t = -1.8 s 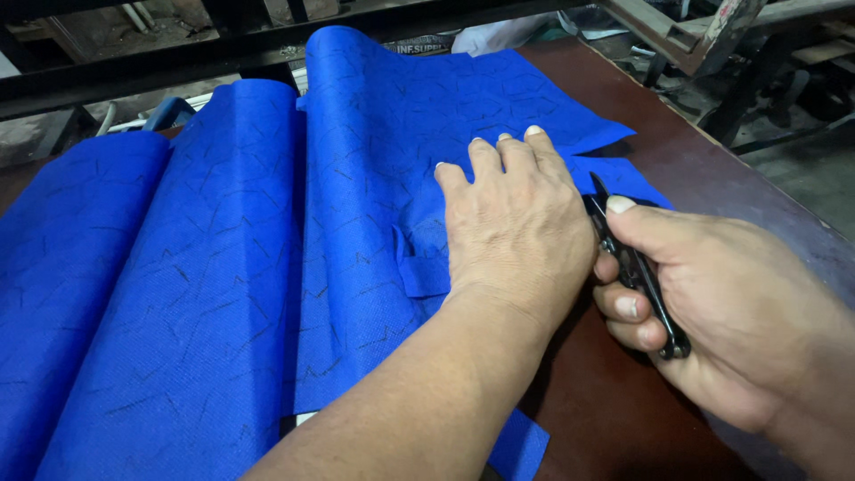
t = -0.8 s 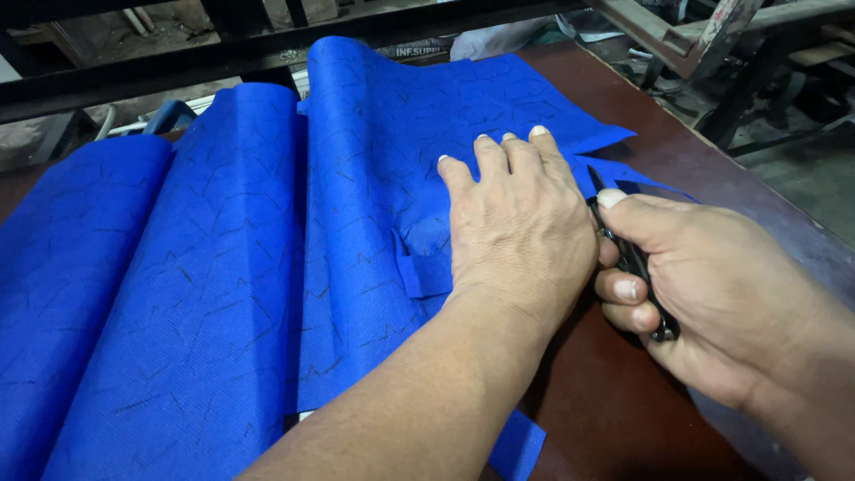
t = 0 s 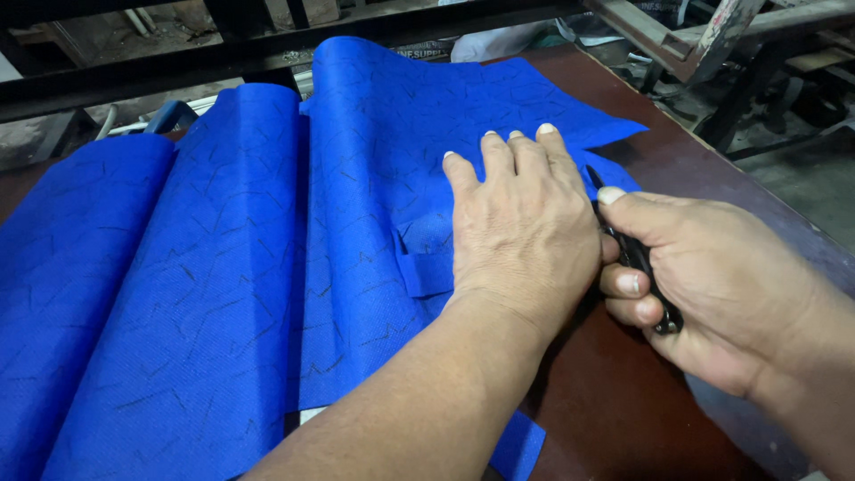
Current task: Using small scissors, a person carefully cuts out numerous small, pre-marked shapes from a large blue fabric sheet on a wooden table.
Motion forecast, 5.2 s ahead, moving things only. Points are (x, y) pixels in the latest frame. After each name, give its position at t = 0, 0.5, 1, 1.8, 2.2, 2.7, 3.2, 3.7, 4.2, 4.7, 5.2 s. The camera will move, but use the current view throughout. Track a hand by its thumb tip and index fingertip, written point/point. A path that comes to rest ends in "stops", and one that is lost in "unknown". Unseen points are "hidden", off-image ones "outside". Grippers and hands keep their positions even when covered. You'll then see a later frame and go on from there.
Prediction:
small black thread snips: (631, 251) (627, 245) (625, 241) (623, 240) (620, 233) (620, 233) (620, 230) stops
left hand: (579, 190)/(542, 126) (606, 216)/(543, 125) (582, 194)/(546, 126) (597, 206)/(543, 125) (579, 192)/(546, 126) (585, 199)/(547, 125) (594, 204)/(551, 126) (598, 206)/(552, 125) (579, 193)/(554, 126) (578, 188)/(552, 126) (597, 209)/(542, 124)
right hand: (599, 195)/(603, 225) (596, 194)/(608, 227) (594, 187)/(610, 221) (595, 185)/(605, 215) (591, 177)/(607, 210) (592, 176)/(605, 208) (592, 172)/(600, 208) (587, 174)/(601, 204) (588, 171)/(605, 195) (584, 162)/(578, 185) (589, 171)/(587, 199)

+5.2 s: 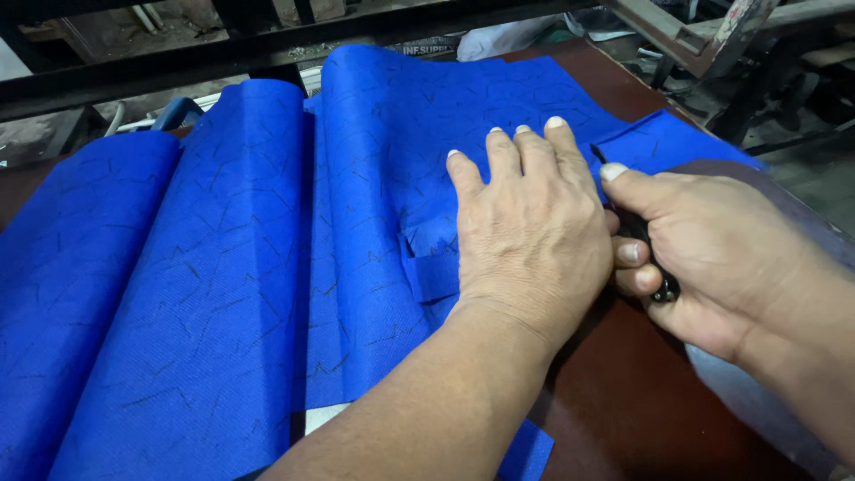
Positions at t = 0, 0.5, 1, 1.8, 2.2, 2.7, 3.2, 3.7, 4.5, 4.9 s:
small black thread snips: (632, 224) (629, 224) (662, 258) (635, 175) (623, 163) (615, 167) (626, 200) (620, 178) (576, 118) (637, 206)
large marked blue fabric sheet: (338, 230) (338, 230) (337, 231) (333, 237) (331, 236) (328, 236) (307, 241) (298, 243) (309, 243) (272, 251)
small blue fabric cutout: hidden hidden hidden hidden hidden hidden hidden hidden (538, 211) (509, 184)
left hand: (608, 207)/(553, 120) (587, 191)/(562, 122) (570, 196)/(543, 124) (538, 205)/(532, 150) (544, 203)/(538, 160) (540, 207)/(532, 188) (576, 253)/(499, 237) (582, 146)/(563, 214) (503, 209)/(489, 205) (500, 185)/(487, 172)
right hand: (601, 168)/(600, 197) (592, 171)/(605, 193) (635, 205)/(611, 241) (647, 178)/(625, 182) (637, 166)/(599, 164) (628, 168)/(595, 176) (607, 223)/(603, 232) (567, 192)/(598, 198) (561, 128)/(553, 164) (618, 155)/(568, 189)

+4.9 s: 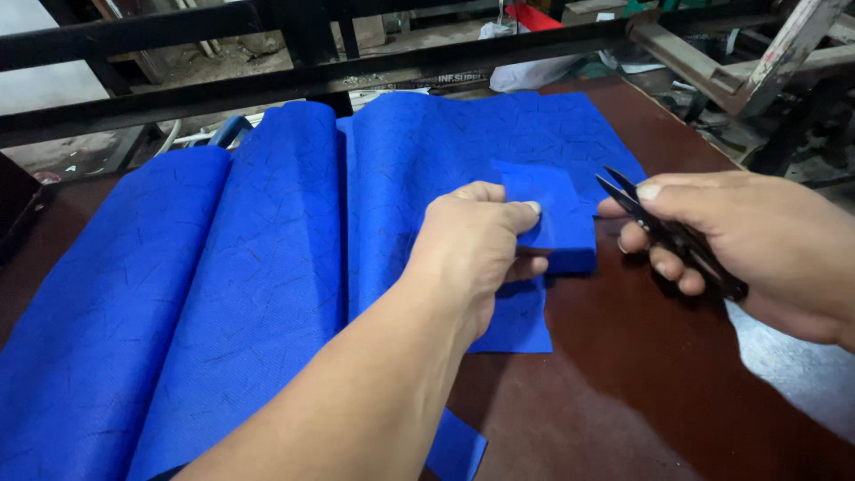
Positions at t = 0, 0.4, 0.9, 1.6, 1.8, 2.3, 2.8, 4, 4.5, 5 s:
small black thread snips: (664, 232) (609, 200) (627, 177) (580, 177) (590, 215) (574, 200) (580, 195) (564, 174) (575, 200) (577, 222)
small blue fabric cutout: (545, 207) (524, 197) (540, 161) (508, 212) (487, 195) (494, 188) (501, 183) (475, 182) (445, 185) (460, 196)
left hand: (536, 208)/(525, 196) (537, 190)/(494, 203) (471, 154)/(483, 182) (484, 176)/(481, 178) (468, 196)/(452, 195) (474, 191)/(464, 199) (398, 158)/(448, 184) (468, 181)/(435, 199) (456, 197)/(436, 201) (475, 210)/(447, 199)
right hand: (647, 185)/(599, 214) (566, 208)/(586, 214) (573, 178)/(595, 160) (536, 199)/(537, 177) (570, 156)/(543, 193) (526, 204)/(548, 193) (534, 194)/(547, 192) (516, 201)/(513, 191) (542, 187)/(525, 208) (575, 185)/(524, 196)

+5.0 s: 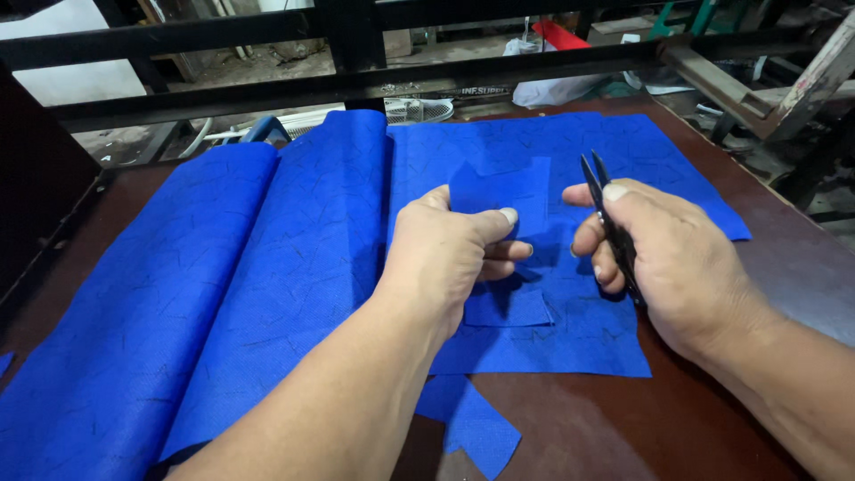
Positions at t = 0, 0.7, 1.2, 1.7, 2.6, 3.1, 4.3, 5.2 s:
small black thread snips: (613, 227) (599, 218) (571, 253) (586, 250) (574, 242) stops
small blue fabric cutout: (502, 198) (486, 187) (479, 177) (495, 164) (494, 176) stops
left hand: (516, 211)/(489, 200) (503, 206)/(472, 198) (498, 194)/(422, 193) (516, 179)/(470, 180) (519, 185)/(489, 189) (521, 184)/(492, 192) (527, 189)/(483, 193) (524, 189)/(448, 197)
right hand: (614, 192)/(562, 201) (595, 200)/(565, 204) (560, 209)/(527, 221) (579, 202)/(544, 221) (561, 206)/(540, 226) stops

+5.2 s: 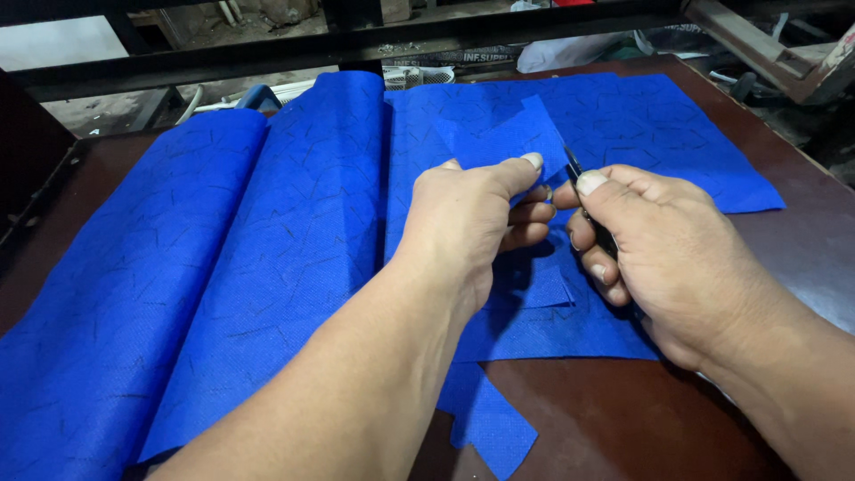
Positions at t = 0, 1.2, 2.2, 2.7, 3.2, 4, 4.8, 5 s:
small black thread snips: (596, 223) (602, 216) (605, 219) (607, 219) (621, 217) (660, 210) (615, 234) (616, 232)
small blue fabric cutout: (509, 142) (522, 149) (530, 151) (531, 156) (530, 157) (569, 159) (524, 130) (524, 132)
left hand: (540, 158)/(451, 169) (559, 168)/(525, 176) (566, 175)/(504, 172) (573, 179)/(535, 179) (570, 175)/(532, 179) (586, 172)/(512, 157) (524, 160)/(496, 170) (520, 159)/(499, 177)
right hand: (585, 178)/(559, 200) (591, 176)/(574, 206) (596, 171)/(589, 206) (598, 169)/(590, 206) (626, 158)/(592, 178) (618, 171)/(641, 166) (613, 181)/(556, 183) (615, 184)/(570, 186)

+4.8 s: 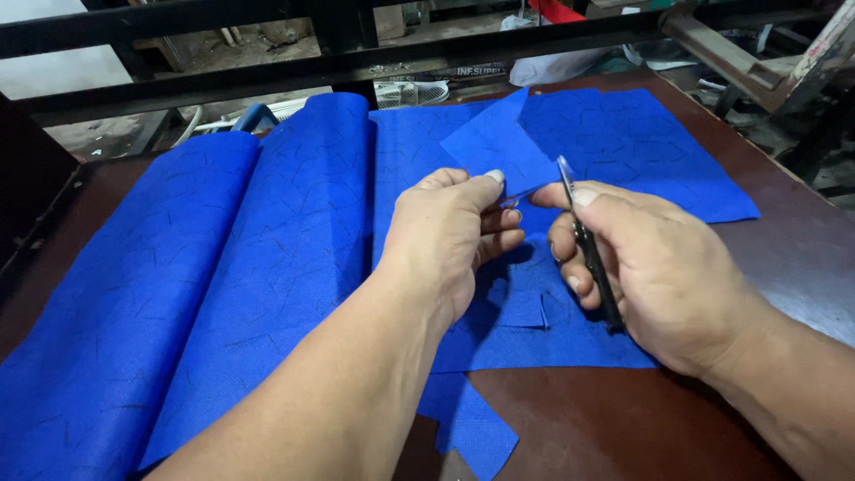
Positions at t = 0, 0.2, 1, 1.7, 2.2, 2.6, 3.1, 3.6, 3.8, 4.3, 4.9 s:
small black thread snips: (586, 243) (587, 241) (583, 256) (572, 257) (573, 258) (573, 257) (572, 257) (575, 255) (575, 256) (569, 260) (564, 255)
small blue fabric cutout: (500, 147) (500, 149) (491, 147) (488, 143) (490, 143) (485, 143) (487, 145) (476, 139) (475, 140) (495, 147) (504, 149)
right hand: (581, 194)/(531, 196) (583, 196)/(544, 199) (566, 202)/(530, 213) (552, 207)/(537, 264) (553, 212)/(541, 263) (552, 208)/(534, 253) (556, 206)/(519, 237) (558, 206)/(524, 233) (557, 201)/(523, 233) (548, 215)/(525, 245) (544, 209)/(539, 254)

